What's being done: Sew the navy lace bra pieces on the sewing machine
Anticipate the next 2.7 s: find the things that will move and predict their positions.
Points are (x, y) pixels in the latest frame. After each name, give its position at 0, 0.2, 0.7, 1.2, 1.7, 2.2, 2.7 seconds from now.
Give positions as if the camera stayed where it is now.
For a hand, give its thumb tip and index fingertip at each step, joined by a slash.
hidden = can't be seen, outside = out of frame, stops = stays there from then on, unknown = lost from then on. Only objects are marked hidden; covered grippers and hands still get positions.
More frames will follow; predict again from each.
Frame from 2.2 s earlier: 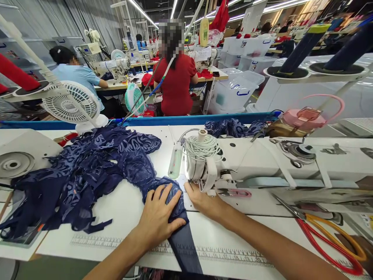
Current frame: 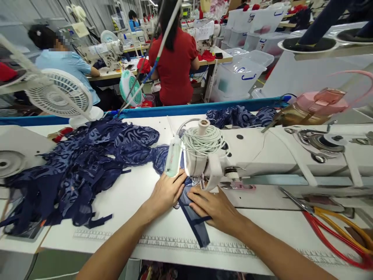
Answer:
navy lace bra: (159, 158) (158, 163) (153, 189) outside (190, 211) (184, 214) (182, 213)
left hand: (183, 183)/(190, 176) (176, 195)/(184, 187) (142, 193)/(141, 199) outside (161, 195)/(161, 196) (161, 199)/(156, 194) (161, 202)/(158, 193)
right hand: (195, 201)/(188, 196) (193, 204)/(187, 202) (195, 206)/(189, 207) outside (213, 218)/(210, 205) (216, 205)/(211, 203) (219, 203)/(214, 200)

